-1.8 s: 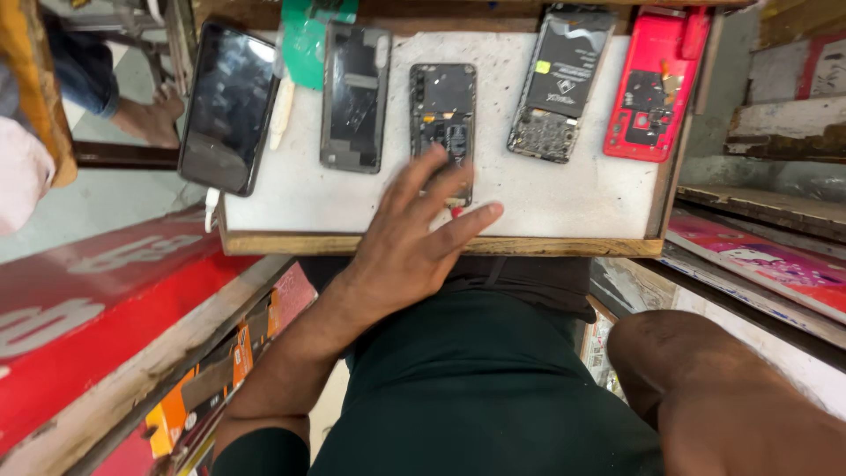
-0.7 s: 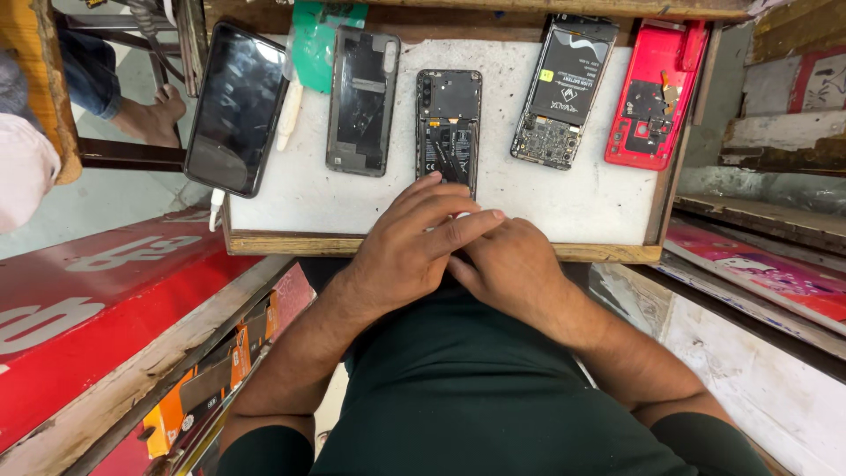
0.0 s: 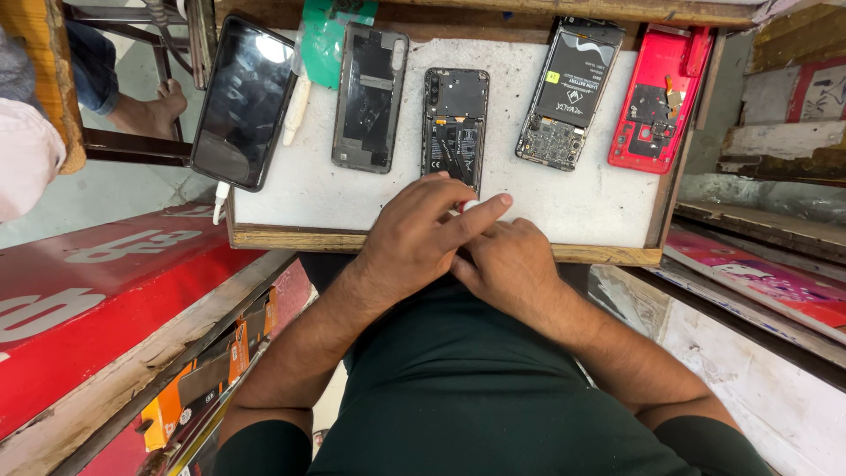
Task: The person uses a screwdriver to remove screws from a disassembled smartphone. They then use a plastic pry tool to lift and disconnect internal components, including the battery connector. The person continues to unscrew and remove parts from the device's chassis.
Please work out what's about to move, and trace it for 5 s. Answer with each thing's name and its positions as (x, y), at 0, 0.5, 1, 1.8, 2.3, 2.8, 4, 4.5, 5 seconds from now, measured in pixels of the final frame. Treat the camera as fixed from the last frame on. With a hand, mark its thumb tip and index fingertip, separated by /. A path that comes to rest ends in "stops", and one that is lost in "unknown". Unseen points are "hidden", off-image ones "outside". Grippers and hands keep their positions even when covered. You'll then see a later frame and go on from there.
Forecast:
red-handled screwdriver: (464, 208) (331, 157) (345, 169) (387, 165) (366, 153) (383, 147) (381, 148) hidden hidden
left hand: (476, 216)/(510, 197) (351, 154)/(298, 120) (362, 172)/(302, 127) (399, 172)/(349, 117) (375, 155)/(319, 108) (394, 150)/(345, 102) (394, 152)/(344, 110) (452, 182)/(482, 161) (437, 171)/(466, 136)
right hand: (451, 262)/(462, 242) (436, 255)/(442, 193) (468, 230)/(463, 212) (470, 213)/(471, 204) (469, 212)/(472, 206) (465, 214)/(468, 207) (467, 211)/(467, 203) (468, 210)/(470, 200) (463, 215)/(473, 203)

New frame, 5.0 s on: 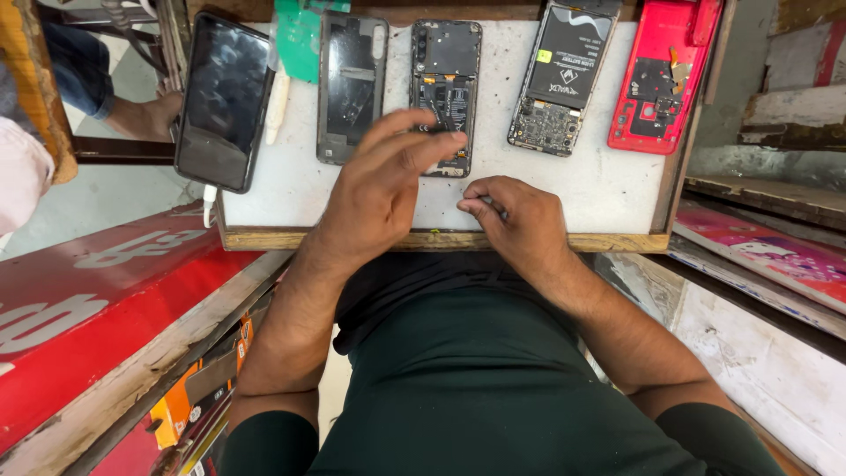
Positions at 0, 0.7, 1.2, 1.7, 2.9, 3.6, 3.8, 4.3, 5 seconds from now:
red-handled screwdriver: hidden hidden hidden hidden hidden (436, 185) (446, 189) (433, 157) hidden
left hand: (428, 162)/(454, 124) (439, 156)/(466, 116) (438, 162)/(459, 122) (436, 160)/(462, 126) (440, 163)/(460, 135) (455, 190)/(429, 144) (460, 194)/(441, 158) (449, 159)/(426, 127) (459, 158)/(485, 128)
right hand: (461, 205)/(471, 192) (467, 202)/(466, 191) (458, 207)/(469, 197) (460, 205)/(468, 192) (462, 200)/(472, 190) (467, 202)/(475, 192) (465, 202)/(475, 190) (489, 182)/(497, 173) (456, 199)/(456, 181)

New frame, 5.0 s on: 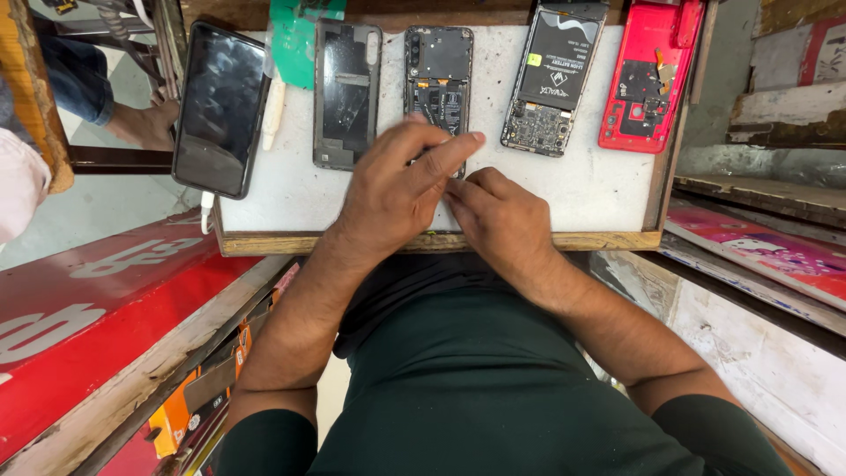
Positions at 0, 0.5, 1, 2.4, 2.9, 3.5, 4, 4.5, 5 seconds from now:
left hand: (453, 162)/(478, 132) (453, 159)/(479, 122) (452, 165)/(481, 131) (459, 160)/(488, 129) (471, 161)/(496, 131) (469, 167)/(486, 132) (466, 157)/(489, 124) (453, 171)/(427, 119) (457, 182)/(431, 143)
right hand: (451, 202)/(451, 184) (455, 203)/(456, 187) (457, 205)/(464, 192) (468, 194)/(477, 186) (475, 188)/(472, 176) stops

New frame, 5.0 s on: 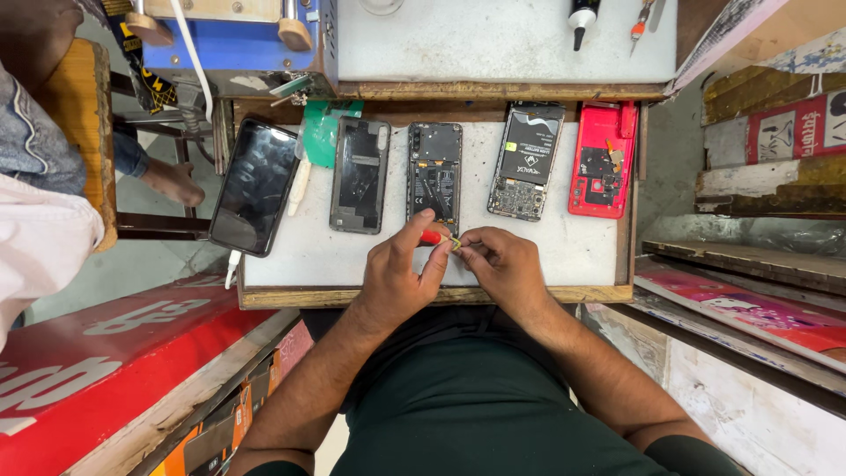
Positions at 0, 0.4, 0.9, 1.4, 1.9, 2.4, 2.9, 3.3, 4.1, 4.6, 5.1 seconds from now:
left hand: (450, 245)/(428, 212) (442, 236)/(421, 214) (451, 237)/(438, 213) (466, 246)/(496, 227) (470, 242)/(494, 219) (465, 238)/(486, 212) (470, 233)/(488, 208) (469, 236)/(501, 213) (476, 249)/(507, 227) (474, 253)/(509, 234) (478, 254)/(506, 237)
right hand: (464, 250)/(465, 241) (466, 244)/(474, 218) (477, 237)/(478, 221) (479, 235)/(481, 216) (481, 237)/(481, 215) (478, 235)/(481, 214) (480, 234)/(480, 212) (480, 234)/(480, 215) (485, 239)/(484, 214) stops

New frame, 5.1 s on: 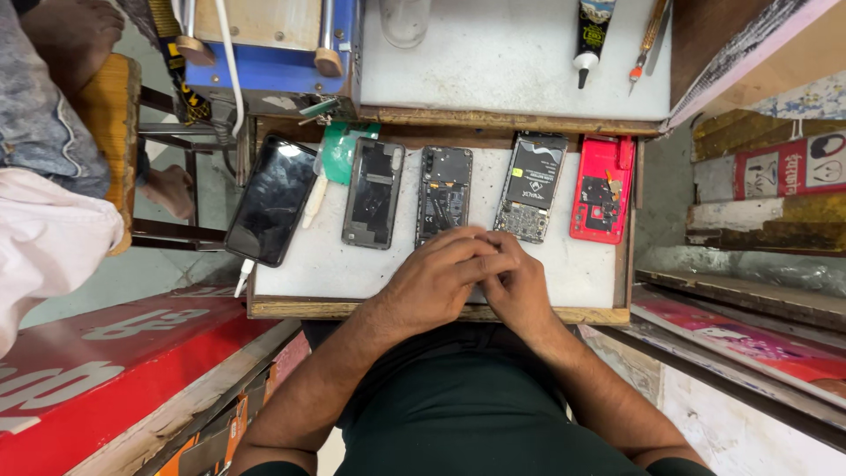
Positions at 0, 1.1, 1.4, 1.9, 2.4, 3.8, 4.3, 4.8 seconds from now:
red-handled screwdriver: hidden hidden hidden hidden hidden (373, 291) (374, 270) (360, 231)
opened dark smartphone with triple camera: (443, 200) (449, 216) (447, 220) (452, 223) (454, 249) (455, 234) stops
left hand: (481, 272)/(509, 257) (438, 280)/(445, 250) (438, 259)/(447, 220) (410, 224)/(454, 184) (424, 267)/(417, 218) (389, 291)/(381, 275) (393, 271)/(378, 241) (383, 225)/(367, 211)
right hand: (483, 263)/(485, 237) (487, 259)/(491, 232) (489, 249)/(487, 225) (519, 231)/(516, 215) (464, 288)/(454, 236) unknown

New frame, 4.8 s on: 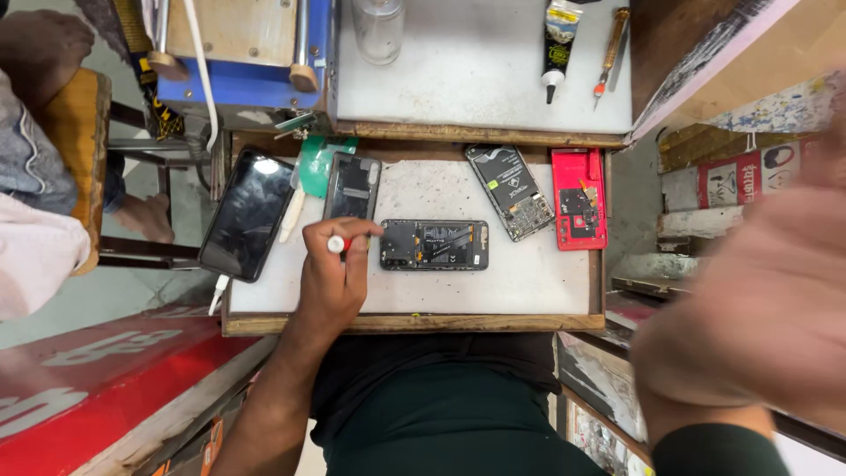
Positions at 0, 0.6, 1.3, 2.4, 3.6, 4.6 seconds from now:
red-handled screwdriver: (338, 246) (387, 221) (388, 223) (412, 216) hidden (322, 224)
left hand: (362, 239)/(346, 226) (405, 221)/(385, 197) (410, 223)/(388, 200) (425, 220)/(419, 186) (414, 221)/(420, 191) (338, 222)/(303, 199)

